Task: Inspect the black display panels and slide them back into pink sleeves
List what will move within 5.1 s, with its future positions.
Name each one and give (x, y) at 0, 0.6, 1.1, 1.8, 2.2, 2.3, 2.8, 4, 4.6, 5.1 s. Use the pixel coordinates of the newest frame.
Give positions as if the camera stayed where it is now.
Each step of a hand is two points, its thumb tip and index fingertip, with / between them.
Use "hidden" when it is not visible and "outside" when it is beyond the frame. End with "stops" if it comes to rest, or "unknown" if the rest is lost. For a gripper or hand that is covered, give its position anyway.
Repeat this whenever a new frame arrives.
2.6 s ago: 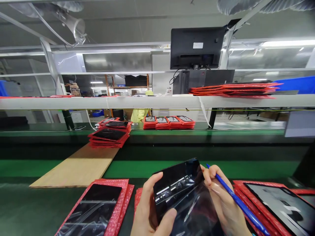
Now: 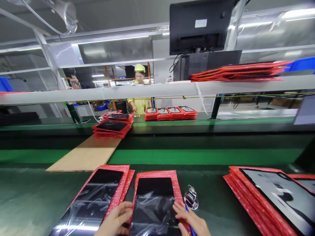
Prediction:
black display panel: (155, 206) (155, 206) (102, 211) (102, 174) stops
black display panel: hidden hidden (158, 217) (158, 217) (158, 217) (158, 217) (161, 215) (151, 156) (145, 155) (163, 162)
pink bubble sleeve: (156, 197) (156, 197) (108, 205) (95, 210) stops
blue pen: (190, 222) (191, 223) (198, 226) outside outside outside (205, 235) (197, 175) (199, 167) (209, 168)
left hand: (135, 208)/(133, 206) (147, 206)/(148, 200) (96, 195)/(102, 184) (84, 187)/(81, 176) (136, 221)/(137, 205) (135, 220)/(137, 203) (154, 212)/(157, 192) (137, 151)/(130, 142) (141, 157)/(140, 153) (153, 176)/(167, 170)
right hand: (181, 223)/(176, 220) (181, 221)/(176, 221) (187, 219)/(181, 219) outside outside outside (173, 223)/(179, 230) (170, 156)/(180, 166) (181, 150)/(175, 145) (193, 162)/(179, 163)

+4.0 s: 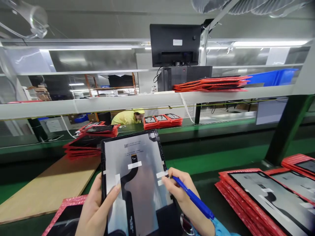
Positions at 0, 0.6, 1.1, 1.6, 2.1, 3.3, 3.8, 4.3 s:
black display panel: (138, 187) (129, 188) (154, 201) (158, 194) (146, 196) (118, 197) (120, 201) (135, 209)
blue pen: (193, 197) (194, 186) (206, 189) (217, 203) (209, 200) outside outside (210, 229)
left hand: (121, 177)/(112, 164) (126, 186)/(124, 179) (143, 210)/(159, 200) (127, 195)/(127, 201) (106, 181)/(108, 178) (78, 186)/(79, 185) (80, 185)/(81, 187) (93, 192)/(103, 197)
right hand: (162, 177)/(174, 188) (173, 167)/(166, 161) (188, 184)/(172, 185) (193, 201)/(176, 178) (186, 197)/(175, 190) (169, 218)/(165, 207) (173, 211)/(168, 225) (167, 208)/(164, 216)

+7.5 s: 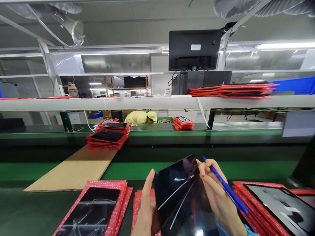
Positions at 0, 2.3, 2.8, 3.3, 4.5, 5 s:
black display panel: (185, 202) (179, 211) outside outside outside outside
pink bubble sleeve: (140, 206) (140, 206) (140, 206) (140, 206) outside outside
blue pen: (227, 187) (239, 207) (211, 213) outside hidden hidden
left hand: (167, 210)/(144, 172) (158, 199)/(146, 176) (144, 208)/(139, 207) (140, 209)/(137, 196) outside/(137, 227) outside/(91, 222)
right hand: (201, 171)/(208, 168) (208, 175)/(222, 168) (196, 207)/(196, 206) (197, 218)/(195, 210) unknown

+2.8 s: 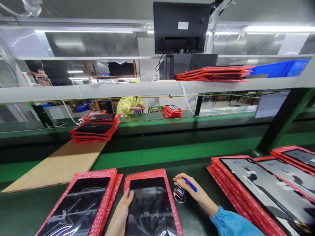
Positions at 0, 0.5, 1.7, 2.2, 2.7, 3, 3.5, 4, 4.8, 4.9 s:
black display panel: (150, 208) (147, 212) (143, 215) (85, 234) outside (61, 233) stops
black display panel: hidden hidden hidden (146, 218) (146, 218) (146, 218) (146, 218) (148, 218) (153, 218) (152, 212)
pink bubble sleeve: (150, 200) (150, 200) (144, 209) (92, 230) outside (67, 231) stops
blue pen: (190, 184) (196, 206) hidden hidden (180, 231) (188, 233) outside (196, 227) (201, 226) (212, 228)
left hand: (133, 189)/(129, 188) (129, 190)/(126, 180) (122, 220)/(126, 205) (76, 224)/(80, 207) (45, 219)/(48, 205) (92, 207)/(91, 195) (122, 224)/(125, 212) (123, 222)/(123, 210) (143, 215)/(140, 195) (142, 204)/(138, 187)
right hand: (178, 181)/(178, 181) (179, 190)/(178, 184) unknown

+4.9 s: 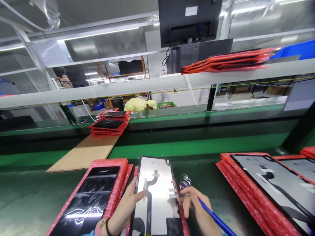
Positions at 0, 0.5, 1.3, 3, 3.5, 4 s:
black display panel: (156, 197) (154, 174) (144, 157) (154, 159) (162, 156) (150, 159)
blue pen: (215, 218) (218, 199) (199, 177) hidden (213, 175) (193, 180)
left hand: (148, 190)/(145, 176) (139, 156)/(134, 144) (132, 152)/(128, 144) (151, 174)/(159, 164) (139, 157)/(139, 166) (121, 151)/(122, 146)
right hand: (190, 186)/(180, 195) (183, 177)/(179, 180) (166, 158)/(176, 169) unknown

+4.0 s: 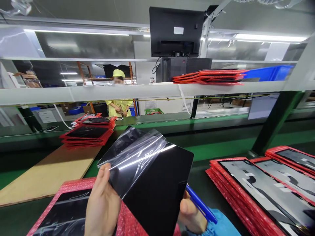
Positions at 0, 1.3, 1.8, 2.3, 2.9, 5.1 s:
black display panel: (149, 180) (124, 183) (130, 185) (135, 187) (133, 185) (170, 187)
blue pen: (201, 204) (214, 214) (210, 208) (198, 214) (184, 206) (208, 178)
right hand: (181, 209)/(161, 171) (176, 196)/(159, 197) (169, 193)/(164, 198) (161, 208)/(154, 199) (159, 214)/(157, 172) (186, 165)/(191, 160)

